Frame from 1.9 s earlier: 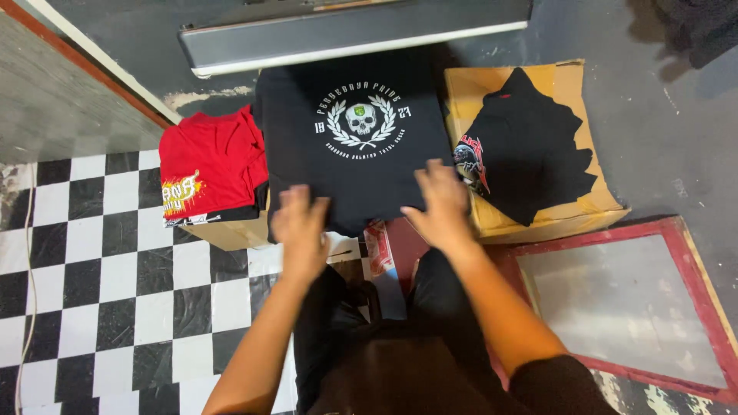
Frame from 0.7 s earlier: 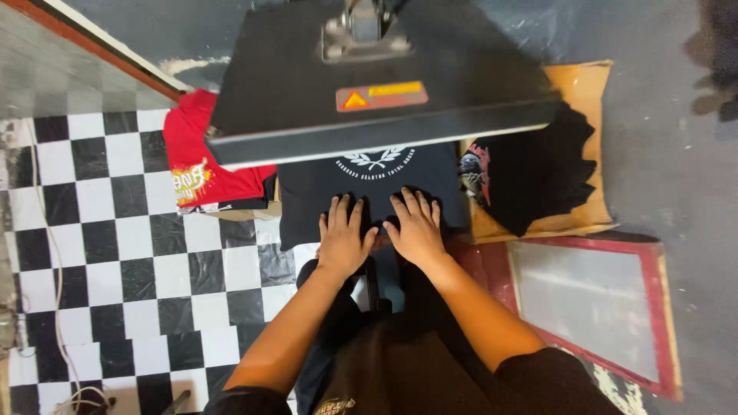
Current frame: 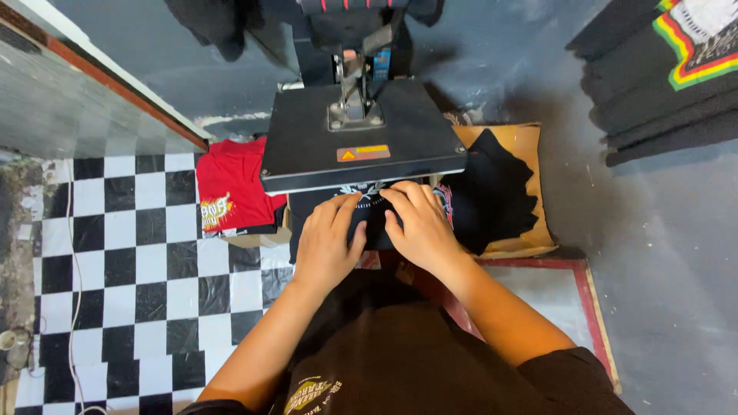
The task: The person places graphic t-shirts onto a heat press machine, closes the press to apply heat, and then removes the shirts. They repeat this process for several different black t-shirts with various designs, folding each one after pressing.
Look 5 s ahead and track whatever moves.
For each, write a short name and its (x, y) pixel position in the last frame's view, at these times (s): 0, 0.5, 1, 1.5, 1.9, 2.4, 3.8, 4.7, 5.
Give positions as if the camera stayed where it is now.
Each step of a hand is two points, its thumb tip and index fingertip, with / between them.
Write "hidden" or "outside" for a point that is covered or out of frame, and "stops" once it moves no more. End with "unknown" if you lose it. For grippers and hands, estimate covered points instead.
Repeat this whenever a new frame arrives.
black heat press lid with lever handle: (360, 127) (360, 127) (360, 127) (364, 149) (362, 141) (358, 155) (363, 173) stops
left hand: (362, 226)/(356, 193) (347, 129)/(334, 72) (338, 10)/outside (347, 20)/outside (342, 20)/outside (351, 193)/(353, 163) (359, 236)/(360, 230) stops
right hand: (388, 214)/(383, 190) (380, 115)/(378, 78) (349, 6)/outside (354, 16)/outside (351, 16)/outside (392, 193)/(375, 166) (382, 235)/(380, 234) stops

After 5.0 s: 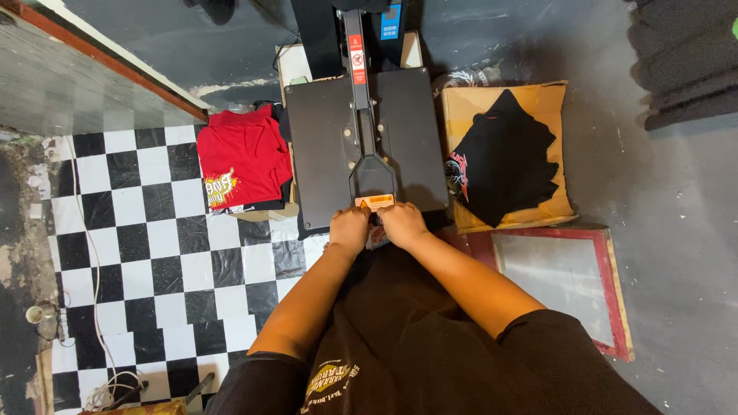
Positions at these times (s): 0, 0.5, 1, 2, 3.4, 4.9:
black t-shirt with skull and laurel print: (371, 212) (371, 212) (371, 212) (371, 212) (371, 212) (353, 215)
black heat press lid with lever handle: (366, 148) (365, 149) (368, 159) (371, 139) (350, 136) (350, 136)
left hand: (367, 224)/(365, 219) (365, 225)/(369, 216) (364, 231)/(368, 221) (375, 147)/(359, 123) (363, 102)/(288, 17) (308, 271)/(293, 252)
right hand: (387, 220)/(383, 219) (382, 228)/(382, 219) (386, 229)/(381, 223) (400, 136)/(405, 107) (404, 62)/outside (409, 254)/(425, 233)

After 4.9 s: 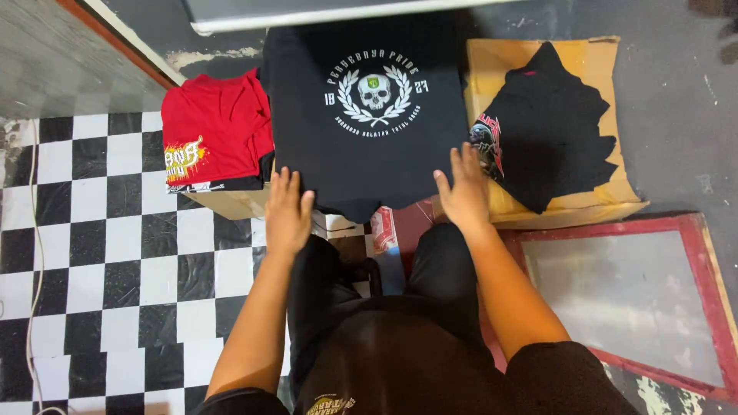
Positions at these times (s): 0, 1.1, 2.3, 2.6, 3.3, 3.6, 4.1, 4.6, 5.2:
black t-shirt with skull and laurel print: (369, 121) (368, 161) (369, 165) (371, 167) (368, 168) (365, 166) (363, 168) (372, 173) (373, 169)
left hand: (312, 194)/(295, 171) (286, 239)/(272, 236) (371, 179)/(355, 147) (367, 176)/(355, 146) (366, 214)/(357, 181) (364, 218)/(347, 185) (363, 218)/(349, 186) (308, 222)/(284, 195) (299, 272)/(269, 241)
right hand: (437, 173)/(456, 147) (455, 225)/(468, 216) (381, 192)/(385, 162) (388, 201)/(394, 172) (377, 197)/(376, 173) (374, 175)/(382, 146) (360, 162)/(366, 131) (446, 220)/(471, 191) (456, 260)/(477, 222)

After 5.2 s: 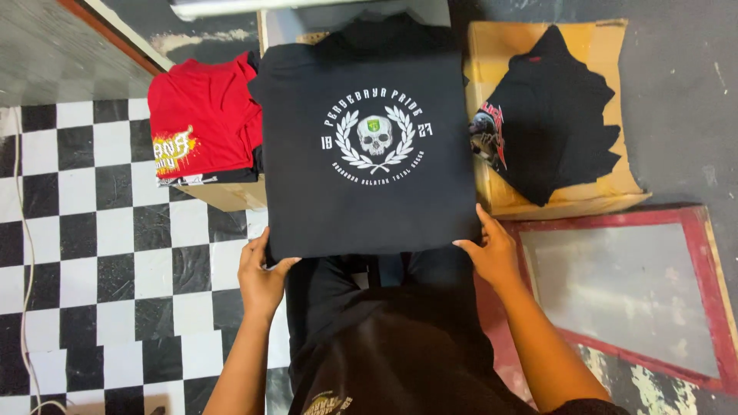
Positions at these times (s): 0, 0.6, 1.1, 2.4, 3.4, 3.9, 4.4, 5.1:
black t-shirt with skull and laurel print: (371, 148) (363, 91) (365, 92) outside stops
black heat press lid with lever handle: hidden outside outside outside outside outside (373, 15) (368, 4)
left hand: (296, 257)/(265, 226) (290, 191)/(257, 161) (291, 189)/(259, 159) (364, 158)/(353, 126) outside unknown
right hand: (457, 244)/(479, 204) (443, 176)/(467, 136) (445, 174)/(467, 135) (390, 154)/(391, 125) outside unknown

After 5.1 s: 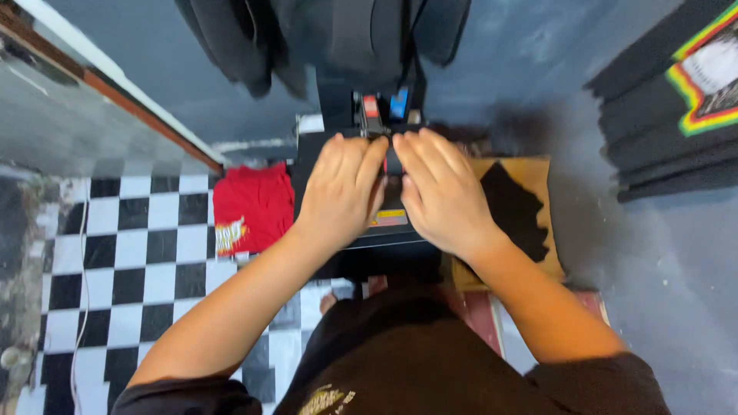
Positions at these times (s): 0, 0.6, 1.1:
black heat press lid with lever handle: (381, 190) (377, 196) (376, 212)
left hand: (377, 178)/(379, 139) (384, 282)/(383, 275) (373, 289)/(375, 288)
right hand: (408, 181)/(399, 139) (405, 277)/(403, 275) (397, 288)/(395, 286)

